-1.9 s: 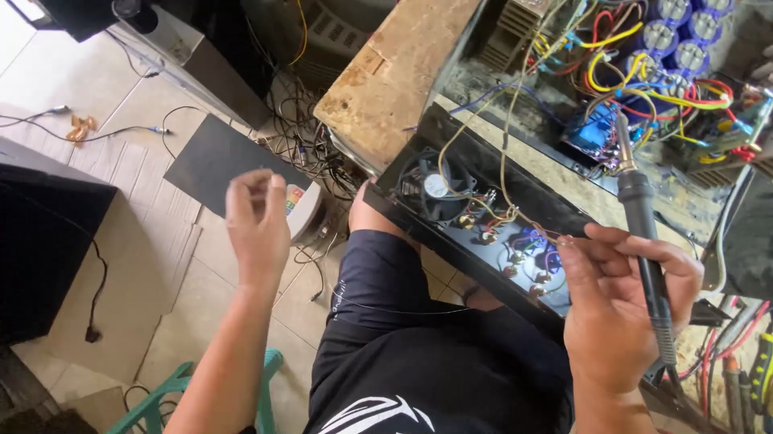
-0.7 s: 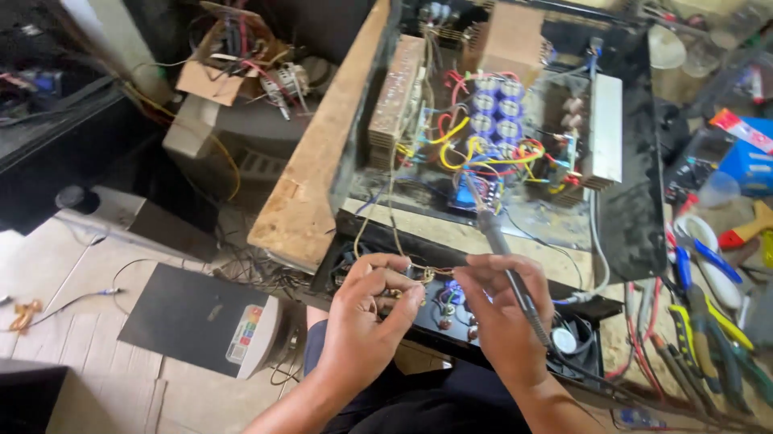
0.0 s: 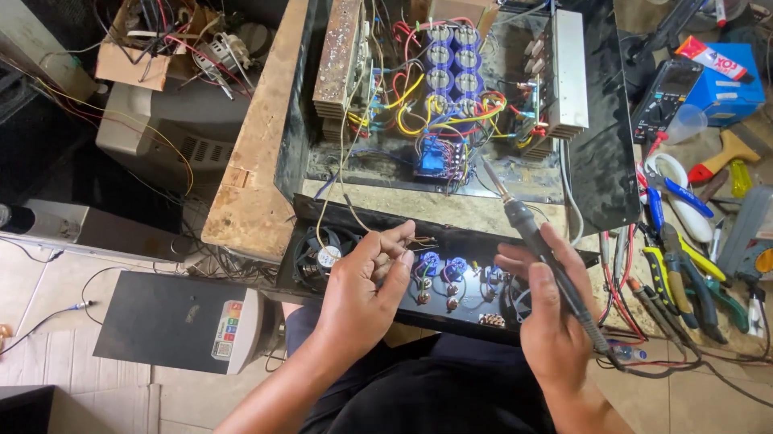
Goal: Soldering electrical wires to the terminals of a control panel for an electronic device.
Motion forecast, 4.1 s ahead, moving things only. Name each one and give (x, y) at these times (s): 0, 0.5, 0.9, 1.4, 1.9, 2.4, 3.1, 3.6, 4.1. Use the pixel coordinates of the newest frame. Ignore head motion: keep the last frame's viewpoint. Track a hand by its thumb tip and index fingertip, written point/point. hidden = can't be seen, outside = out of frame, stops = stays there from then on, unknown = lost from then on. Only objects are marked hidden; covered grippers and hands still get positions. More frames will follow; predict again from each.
soldering iron: (539, 245) (538, 274) (533, 273) (532, 273) (532, 273) (538, 272) (532, 280) (534, 260) (532, 260)
right hand: (537, 272)/(541, 229) (573, 286)/(553, 266) (568, 282)/(547, 270) (566, 282)/(545, 274) (567, 281)/(543, 270) (575, 281)/(546, 266) (557, 288)/(545, 274) (567, 256)/(535, 260) (563, 256)/(534, 259)

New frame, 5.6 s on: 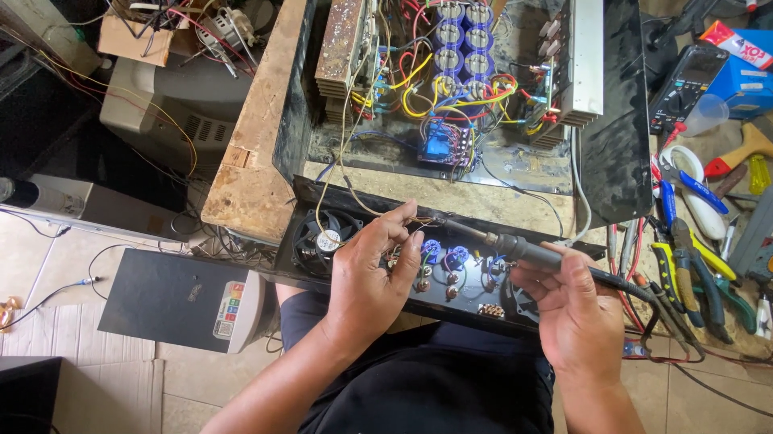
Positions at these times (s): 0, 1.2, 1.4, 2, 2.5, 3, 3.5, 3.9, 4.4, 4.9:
soldering iron: (540, 254) (537, 262) (523, 256) (479, 238) (453, 210) (448, 205) stops
thin solder wire: (425, 225) (349, 327) hidden hidden hidden hidden hidden hidden hidden hidden
left hand: (417, 241)/(407, 247) (342, 222)/(339, 214) (351, 225)/(347, 212) (356, 226)/(355, 209) stops
right hand: (578, 260)/(544, 244) (568, 271)/(555, 259) (555, 264)/(547, 251) (469, 244)/(471, 228) (446, 210)/(448, 207) (442, 207)/(444, 203) stops

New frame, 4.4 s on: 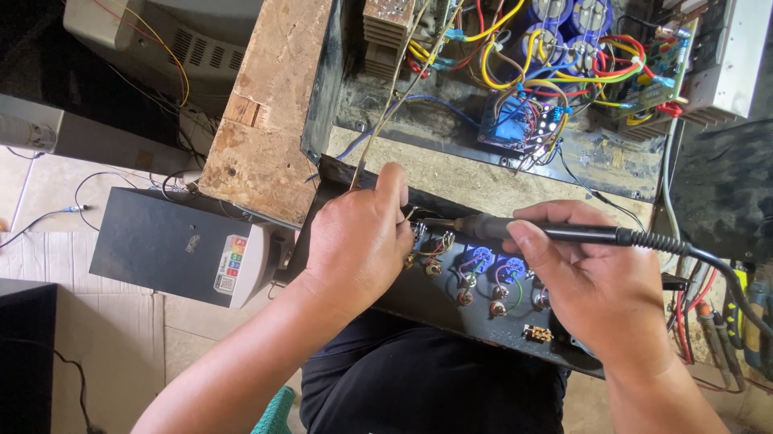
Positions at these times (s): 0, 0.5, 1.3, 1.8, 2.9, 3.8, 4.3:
soldering iron: (529, 230) (527, 229) (555, 232) (543, 231) (548, 234) (530, 233) (522, 231)
right hand: (521, 234)/(521, 222) (519, 232)/(520, 220) (553, 231)/(549, 223) (543, 233)/(541, 221) (548, 235)/(542, 222) (522, 234)/(523, 226) (517, 232)/(518, 224)

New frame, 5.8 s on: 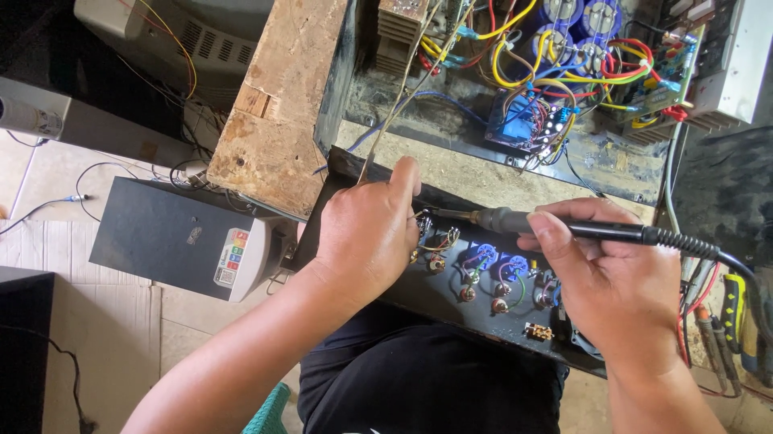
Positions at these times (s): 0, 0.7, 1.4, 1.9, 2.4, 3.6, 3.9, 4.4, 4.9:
soldering iron: (546, 225) (541, 231) (583, 240) (589, 252) (594, 256) (610, 255) (609, 255) (604, 256) (587, 262)
left hand: (399, 220)/(406, 191) (399, 217)/(408, 190) (396, 217)/(408, 190) (393, 215)/(406, 192) (401, 236)/(409, 211) (388, 224)/(417, 222) (373, 234)/(388, 241) (367, 230)/(387, 241) (414, 224)/(413, 227)
right hand: (542, 221)/(542, 221) (535, 231)/(534, 226) (582, 232)/(580, 234) (587, 243)/(584, 242) (592, 252)/(587, 248) (610, 249)/(603, 245) (609, 250)/(601, 246) (605, 251)/(597, 247) (579, 261)/(575, 250)

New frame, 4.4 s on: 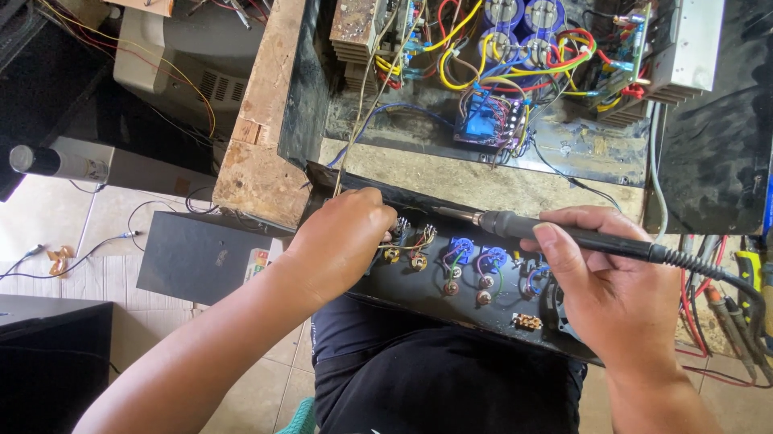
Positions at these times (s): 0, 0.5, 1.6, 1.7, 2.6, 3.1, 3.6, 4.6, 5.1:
soldering iron: (548, 233) (536, 241) (497, 237) (497, 237) (497, 237) (507, 234) (496, 237) (532, 230) (533, 230)
left hand: (347, 233)/(366, 242) (386, 223)/(387, 227) stops
right hand: (546, 227)/(543, 225) (526, 240)/(526, 230) (485, 244)/(487, 225) (485, 246)/(487, 224) (484, 245)/(486, 225) (492, 240)/(495, 221) (484, 245)/(486, 229) (525, 230)/(524, 219) (526, 231)/(525, 220)

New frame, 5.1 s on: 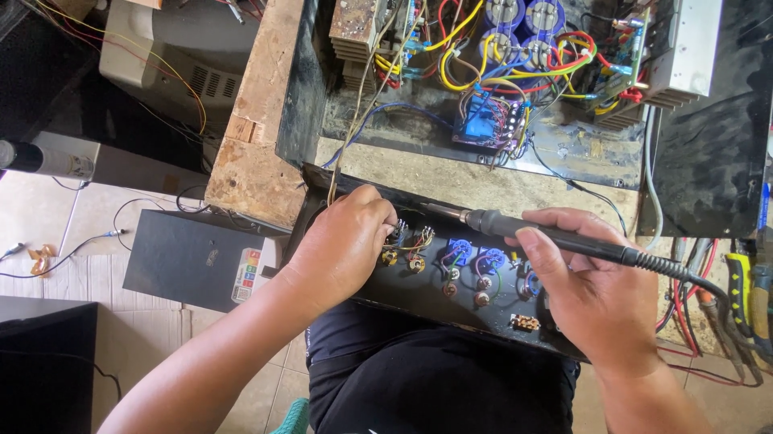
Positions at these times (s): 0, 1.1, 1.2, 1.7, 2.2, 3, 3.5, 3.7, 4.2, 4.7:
soldering iron: (536, 233) (545, 235) (546, 235) (546, 237) (546, 239) (526, 257) (502, 263) (500, 261) stops
beige cable with stripped wire ends: (348, 141) (348, 140) (348, 139) (349, 141) (349, 144) (363, 147) stops
left hand: (381, 227)/(391, 229) (377, 228)/(390, 227) (379, 231)/(384, 215) (390, 237)/(392, 237) (386, 238)/(384, 241) (389, 239)/(385, 251) stops
right hand: (529, 234)/(528, 223) (538, 235)/(534, 223) (537, 236)/(535, 224) (537, 239)/(536, 225) (536, 240)/(534, 224) (514, 265)/(518, 243) (490, 268)/(492, 248) stops

